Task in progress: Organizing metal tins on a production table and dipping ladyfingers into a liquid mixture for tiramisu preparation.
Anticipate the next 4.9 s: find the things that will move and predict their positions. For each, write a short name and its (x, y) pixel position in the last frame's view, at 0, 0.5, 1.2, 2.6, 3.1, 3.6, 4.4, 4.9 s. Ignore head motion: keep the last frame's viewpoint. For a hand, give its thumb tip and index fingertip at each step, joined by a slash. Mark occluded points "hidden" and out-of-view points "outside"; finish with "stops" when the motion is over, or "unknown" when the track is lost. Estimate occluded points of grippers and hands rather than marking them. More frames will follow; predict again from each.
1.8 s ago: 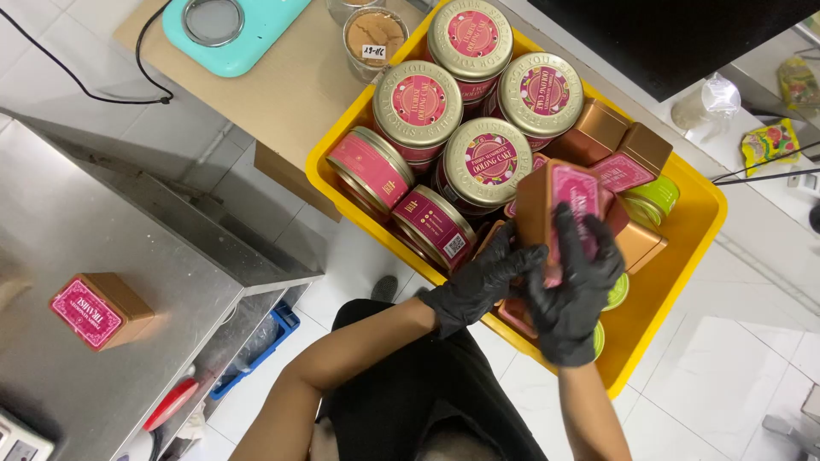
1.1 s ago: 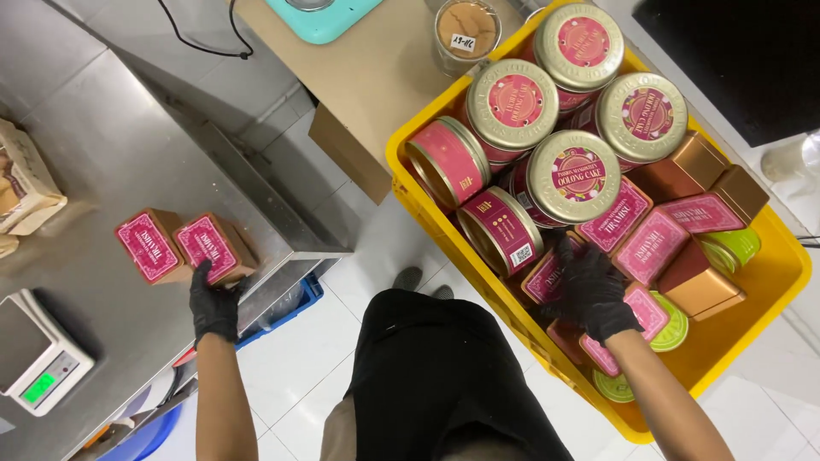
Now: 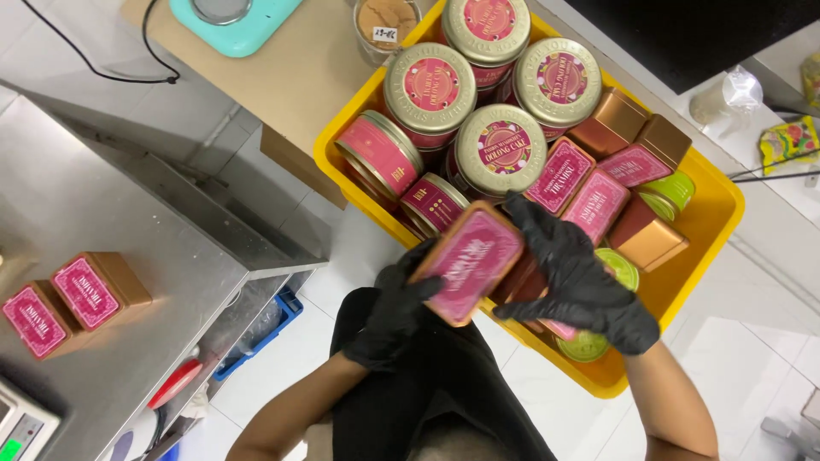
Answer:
copper tiramisu tin with pink label: (468, 262) (191, 287) (134, 290) stops
copper tiramisu tin with pink label: (559, 175) (554, 192) (495, 269) (196, 280) stops
copper tiramisu tin with pink label: hidden hidden hidden (509, 262) (527, 270) (237, 342) (155, 340) (165, 330)
left hand: (439, 280)/(433, 240) (182, 309)/(186, 300) (452, 367)/(439, 247) (411, 289)/(381, 257) (526, 318)/(490, 231) (241, 369)/(225, 353) (195, 333)/(159, 353) (534, 350)/(519, 263)
right hand: (495, 313)/(519, 189) (550, 227)/(582, 137) (499, 336)/(511, 222) (529, 288)/(535, 230) (536, 340)/(541, 198) (560, 231)/(553, 177) (555, 233)/(572, 155) (555, 368)/(571, 229)

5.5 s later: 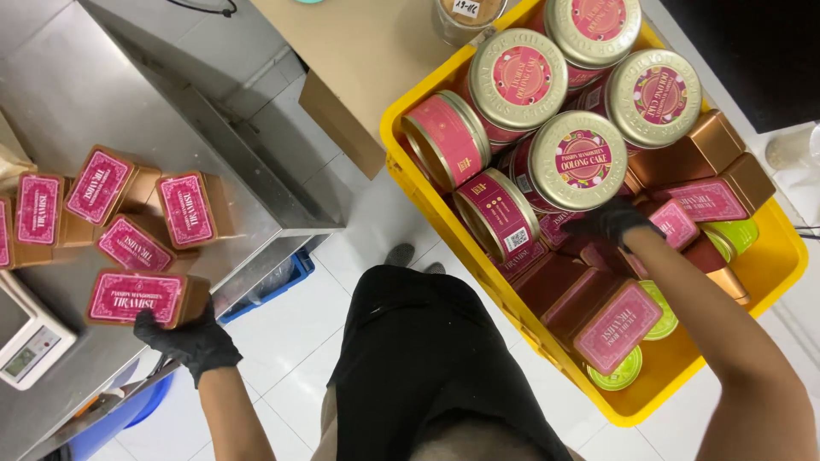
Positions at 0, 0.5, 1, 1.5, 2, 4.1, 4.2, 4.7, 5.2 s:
copper tiramisu tin with pink label: (145, 300) (207, 285) (140, 250) stops
copper tiramisu tin with pink label: hidden hidden hidden (484, 286) (147, 347) (189, 291) stops
copper tiramisu tin with pink label: hidden hidden hidden hidden hidden (179, 277) (223, 255) stops
copper tiramisu tin with pink label: (692, 150) (692, 150) (692, 150) (692, 150) (692, 150) (698, 150) (720, 156) (534, 283) (340, 266)
left hand: (148, 313)/(153, 287) (195, 301)/(201, 285) (195, 275)/(168, 263) (439, 326)/(448, 235) (148, 358)/(155, 345) (185, 309)/(192, 300) (190, 303)/(205, 298) (459, 333)/(476, 250) (321, 292)/(328, 265)
right hand: (568, 233)/(579, 220) (528, 207)/(538, 185) (578, 237)/(609, 211) (601, 351)/(586, 251) (511, 261)/(504, 231) (746, 136)/(785, 109) (735, 161)/(777, 141) (544, 353)/(516, 360) (626, 174)/(640, 158)

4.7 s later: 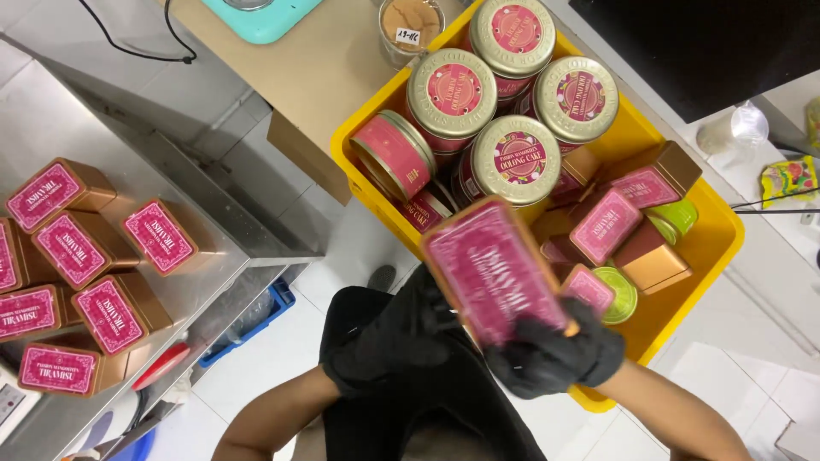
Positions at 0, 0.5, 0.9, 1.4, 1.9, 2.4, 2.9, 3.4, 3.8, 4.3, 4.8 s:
copper tiramisu tin with pink label: (497, 275) (318, 297) (285, 331) (248, 320) outside outside outside outside outside outside outside
copper tiramisu tin with pink label: hidden hidden hidden hidden (222, 436) outside outside outside outside outside outside
left hand: (436, 330)/(441, 255) (303, 324)/(306, 298) (271, 354)/(264, 329) (229, 342)/(239, 329) outside outside outside outside (146, 452)/outside outside outside
right hand: (519, 341)/(495, 350) (567, 176)/(576, 162) (574, 175)/(586, 173) (566, 174)/(564, 173) (327, 324)/(328, 323) outside outside outside (42, 432)/outside outside outside

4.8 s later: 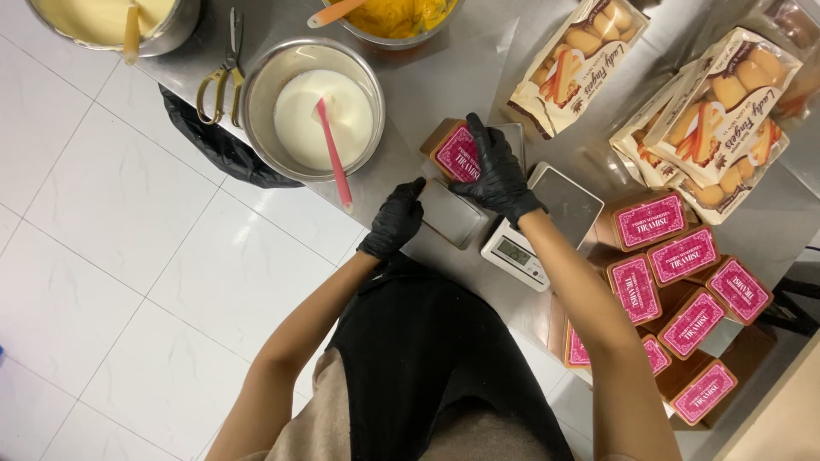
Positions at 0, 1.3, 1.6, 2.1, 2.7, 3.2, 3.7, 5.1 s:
copper tiramisu tin with pink label: (456, 151) (404, 254) (415, 252) (434, 256) (415, 203) (435, 208) (452, 212) (489, 192)
copper tiramisu tin with pink label: (451, 213) (397, 202) stops
rectangular tin lid: (511, 141) (511, 141) (511, 141) (511, 141) (511, 141) (511, 141) (511, 141) (606, 60)
clear plastic piping bag: (442, 83) (442, 83) (442, 83) (441, 111) (506, 198) (430, 127) outside outside
white digital kitchen scale: (543, 227) (543, 227) (543, 227) (543, 227) (543, 227) (543, 227) (558, 262) (577, 242)
left hand: (422, 208)/(418, 175) (390, 277)/(388, 216) (392, 260)/(390, 212) (418, 274)/(435, 222) (452, 251)/(451, 179) (391, 121)/(404, 113) outside (473, 197)/(524, 168)
right hand: (453, 189)/(475, 114) (509, 190)/(507, 170) (490, 170)/(500, 146) (467, 103)/(480, 90) (544, 190)/(559, 192) (509, 142)/(512, 114) (553, 211)/(565, 202) (574, 97)/(595, 75)

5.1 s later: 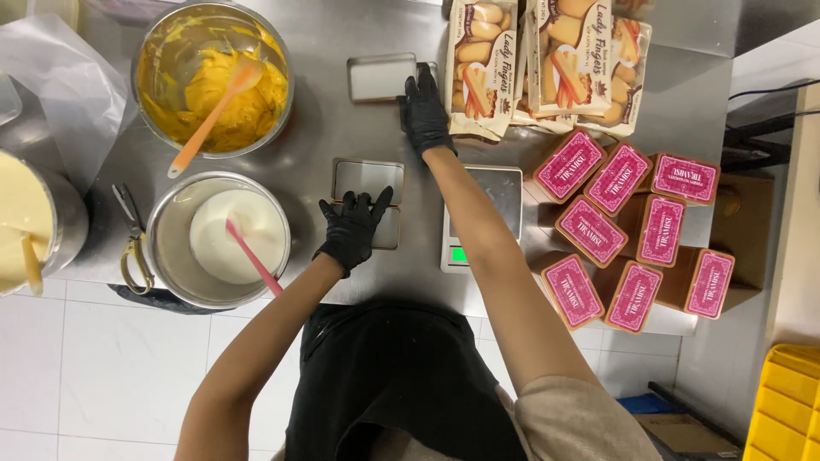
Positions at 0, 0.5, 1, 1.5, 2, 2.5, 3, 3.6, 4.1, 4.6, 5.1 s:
copper tiramisu tin with pink label: (568, 165) (568, 165) (581, 159) (419, 318) (383, 263) (361, 215) (354, 207) (343, 198) stops
copper tiramisu tin with pink label: (591, 232) (591, 232) (591, 232) (591, 232) (591, 232) (591, 232) (591, 232) (591, 232) (591, 232) (591, 232) (504, 247)
copper tiramisu tin with pink label: (570, 289) (570, 289) (570, 289) (570, 289) (570, 289) (570, 289) (542, 304) (410, 330) (388, 274) (350, 245) (341, 238)
copper tiramisu tin with pink label: (372, 227) (384, 187) (381, 173) (354, 158) stops
copper tiramisu tin with pink label: (368, 181) (382, 139) (385, 125) (363, 112) stops
rectangular tin lid: (382, 77) (371, 56) (371, 56) (371, 56) (371, 56) (371, 56) (371, 56) (371, 56) (371, 56) (371, 56) hidden
rectangular tin lid: hidden hidden hidden hidden hidden hidden hidden hidden (427, 136) (351, 56) (351, 56)
left hand: (361, 239)/(387, 191) (374, 210)/(401, 153) (379, 192)/(398, 140) (391, 363)/(409, 277) (370, 297)/(355, 242) (341, 248)/(310, 209) (400, 273)/(362, 213) (371, 372)/(367, 299) (353, 311)/(334, 260) (342, 275)/(312, 231) (414, 316)/(401, 245)
right hand: (403, 103)/(406, 77) (530, 164)/(599, 152) (552, 171)/(616, 153) (430, 369)/(436, 287) (461, 111)/(445, 96) (529, 242)/(541, 211) (499, 335)/(548, 292) (414, 376)/(390, 290) (428, 150)/(402, 135) (491, 108)/(487, 105) (487, 289)/(502, 214)

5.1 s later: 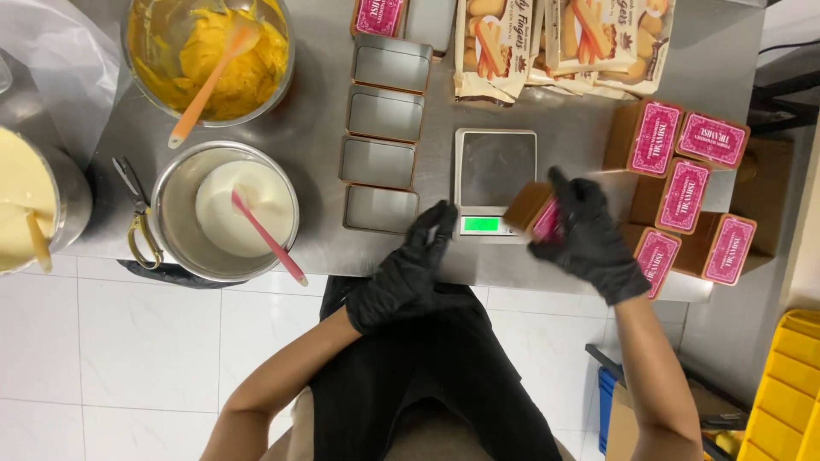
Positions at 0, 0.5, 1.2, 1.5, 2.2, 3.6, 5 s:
copper tiramisu tin with pink label: (650, 138) (650, 138) (650, 138) (650, 138) (686, 122) (455, 270) (481, 164)
copper tiramisu tin with pink label: (682, 195) (682, 195) (682, 195) (682, 195) (682, 195) (682, 195) (507, 294)
copper tiramisu tin with pink label: (538, 214) (416, 332) (401, 252) (466, 157) (461, 119) stops
rectangular tin lid: hidden (558, 274) outside stops
white digital kitchen scale: (496, 181) (496, 181) (496, 181) (521, 191) (536, 205) stops
left hand: (459, 282)/(448, 208) (411, 356)/(403, 258) (397, 290)/(362, 226) (441, 201)/(436, 125) (514, 198)/(506, 139) (436, 298)/(433, 229) (493, 311)/(500, 224)
right hand: (530, 255)/(550, 175) (525, 302)/(495, 199) (458, 132)/(478, 85) (473, 178)/(498, 124) (614, 149)/(681, 127) (511, 55)/(482, 50) (527, 336)/(508, 242)

